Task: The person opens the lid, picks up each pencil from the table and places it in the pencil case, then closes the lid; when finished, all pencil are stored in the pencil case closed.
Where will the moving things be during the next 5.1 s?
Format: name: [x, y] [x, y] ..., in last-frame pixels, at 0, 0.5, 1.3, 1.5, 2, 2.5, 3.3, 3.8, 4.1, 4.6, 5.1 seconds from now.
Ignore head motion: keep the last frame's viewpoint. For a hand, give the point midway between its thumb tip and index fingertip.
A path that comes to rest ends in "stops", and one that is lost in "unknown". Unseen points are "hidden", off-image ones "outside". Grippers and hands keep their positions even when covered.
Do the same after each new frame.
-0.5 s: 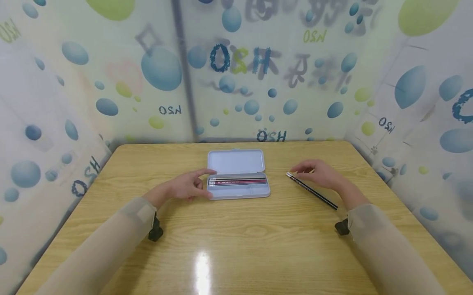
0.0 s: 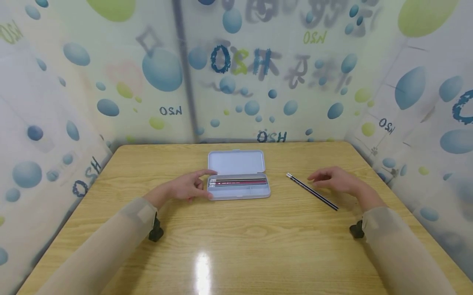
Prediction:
dark pencil with white eraser: [313, 191] [313, 191] [316, 188] [317, 187] [316, 186] [316, 184] [305, 171] [287, 172] [274, 173] [261, 173] [246, 175]
right hand: [306, 182] [307, 185] [306, 184] [307, 183] [307, 183] [307, 182] [301, 173] [282, 173] [270, 173] [258, 175] [245, 176]

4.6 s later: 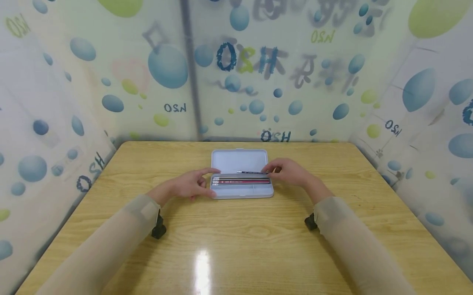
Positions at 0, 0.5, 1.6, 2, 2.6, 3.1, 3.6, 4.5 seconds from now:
dark pencil with white eraser: [265, 173] [249, 174] [243, 175] stops
right hand: [262, 174] [249, 175] [243, 176] [258, 173] [266, 174] [265, 175] [285, 179] [305, 190]

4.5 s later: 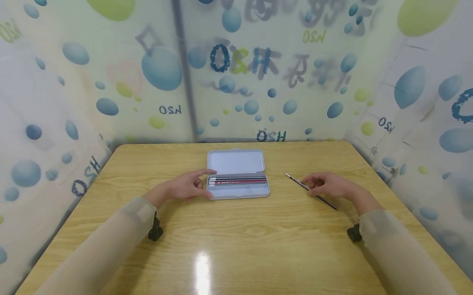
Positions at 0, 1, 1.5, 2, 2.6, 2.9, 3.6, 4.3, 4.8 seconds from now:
dark pencil with white eraser: [311, 191] [312, 190] [309, 188] [302, 175] [275, 172] [262, 173] [239, 180] stops
right hand: [301, 188] [302, 187] [300, 187] [295, 176] [270, 173] [256, 175] [238, 181] [232, 182] [238, 181]

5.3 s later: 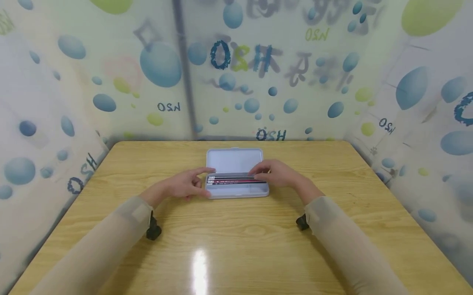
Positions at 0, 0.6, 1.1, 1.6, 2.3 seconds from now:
left hand: [209, 182] [202, 164] [203, 153] stops
right hand: [248, 176] [264, 165] [261, 154] stops

